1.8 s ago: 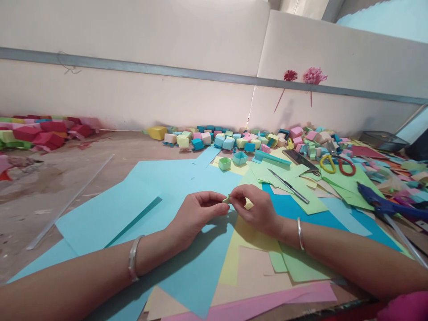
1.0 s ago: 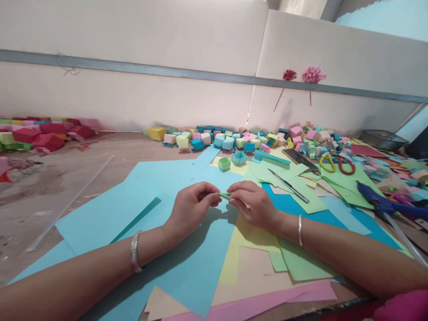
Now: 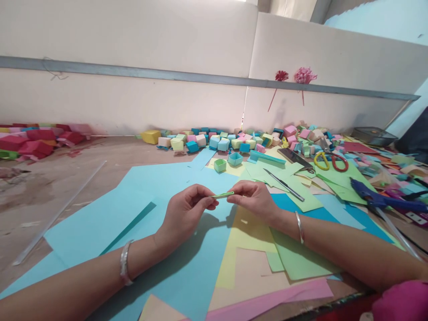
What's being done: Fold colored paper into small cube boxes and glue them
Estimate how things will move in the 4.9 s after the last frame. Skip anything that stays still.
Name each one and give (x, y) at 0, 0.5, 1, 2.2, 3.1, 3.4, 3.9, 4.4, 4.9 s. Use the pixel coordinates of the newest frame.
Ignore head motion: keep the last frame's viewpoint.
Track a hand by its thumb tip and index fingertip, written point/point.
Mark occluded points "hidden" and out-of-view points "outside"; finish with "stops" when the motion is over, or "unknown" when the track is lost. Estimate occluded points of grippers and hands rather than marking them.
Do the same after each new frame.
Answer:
small light green paper strip: (223, 195) (223, 194) (221, 200) (222, 196) (221, 197) (222, 198) (223, 205) (223, 204) (222, 209)
left hand: (215, 198)/(214, 200) (216, 196)/(214, 199) (217, 201)/(218, 204) (215, 199)/(216, 195) (215, 200)/(215, 198) (217, 198)/(216, 201) (219, 207)/(222, 208) (224, 206)/(221, 215) (223, 205)/(223, 212)
right hand: (227, 199)/(228, 198) (232, 191)/(235, 195) (222, 203)/(223, 203) (228, 197)/(222, 194) (229, 198)/(226, 198) (229, 198)/(228, 202) (228, 206)/(229, 210) (228, 204)/(230, 208) (227, 210)/(230, 216)

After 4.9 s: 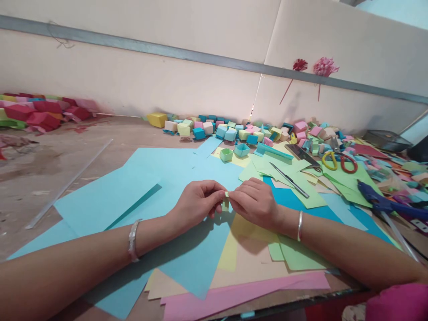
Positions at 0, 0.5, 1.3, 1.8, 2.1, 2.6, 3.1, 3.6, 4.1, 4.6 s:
left hand: (229, 193)/(228, 200) (231, 197)/(231, 201) (225, 197)/(227, 203) (224, 199)/(226, 204) (224, 199)/(226, 204) (225, 200)/(225, 206) (225, 199)/(227, 206) (223, 201)/(224, 213) (226, 200)/(230, 207) (226, 204)/(228, 207)

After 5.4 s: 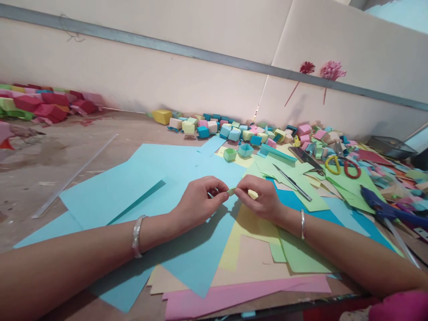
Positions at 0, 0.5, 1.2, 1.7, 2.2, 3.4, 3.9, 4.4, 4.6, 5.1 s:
small light green paper strip: (232, 192) (230, 192) (232, 194) (233, 191) (234, 191) (230, 194) (226, 204) (226, 201) (226, 200) (232, 190)
left hand: (227, 194)/(227, 197) (225, 191)/(229, 191) (229, 190)/(229, 191) (229, 192)/(233, 189) (230, 192)/(240, 192) (220, 192)/(225, 194) (220, 198)/(222, 201) (212, 194)/(222, 193) (215, 194)/(222, 194) (231, 188)/(229, 198)
right hand: (237, 191)/(239, 197) (234, 194)/(230, 192) (234, 194)/(233, 192) (234, 195)/(236, 188) (233, 193)/(239, 190) (233, 195)/(229, 192) (229, 205)/(226, 202) (231, 204)/(228, 200) (231, 203)/(228, 199) (236, 193)/(233, 191)

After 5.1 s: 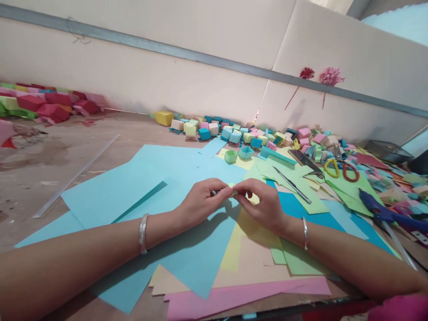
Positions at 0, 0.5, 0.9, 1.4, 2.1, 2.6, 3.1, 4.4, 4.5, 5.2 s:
left hand: (233, 189)/(230, 199) (232, 190)/(228, 196) (226, 199)/(229, 201) (227, 197)/(230, 203) (230, 201)/(232, 206) (228, 195)/(229, 199) (223, 192)/(225, 197) (231, 197)/(228, 202) (232, 196)/(229, 203) (230, 201)/(228, 207)
right hand: (238, 194)/(234, 192) (239, 195)/(233, 190) (239, 194)/(236, 195) (239, 195)/(236, 197) (241, 196)/(243, 208) (238, 203)/(231, 203) (232, 213)/(220, 197) (239, 192)/(235, 191) (239, 192)/(236, 191) (237, 197)/(236, 204)

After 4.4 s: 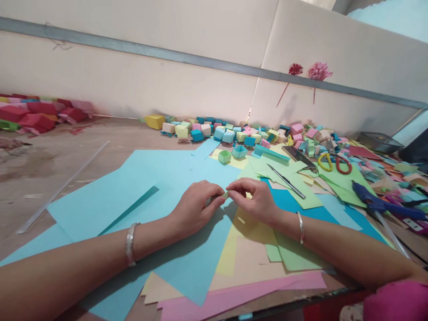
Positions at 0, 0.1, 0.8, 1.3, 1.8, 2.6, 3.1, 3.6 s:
small light green paper strip: (225, 193) (226, 194) (225, 199) (224, 197) (225, 199) (231, 217) (222, 189) (225, 181)
right hand: (232, 193)/(227, 192) (232, 193)/(228, 192) (230, 199)/(228, 205) (231, 198)/(223, 199) (230, 200)/(225, 202) (230, 231)/(234, 207) (222, 195)/(224, 192) (230, 189)/(228, 191)

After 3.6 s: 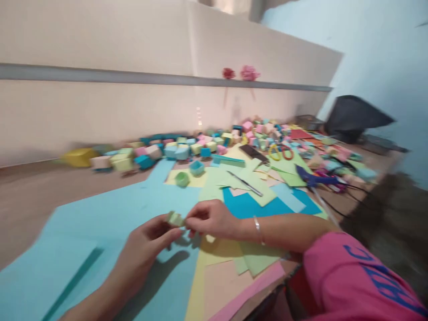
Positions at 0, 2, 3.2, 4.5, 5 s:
small light green paper strip: (177, 219) hidden (182, 246) (181, 249) (181, 250)
blue hot glue gun: (311, 179) hidden (225, 255) (230, 258) (237, 256)

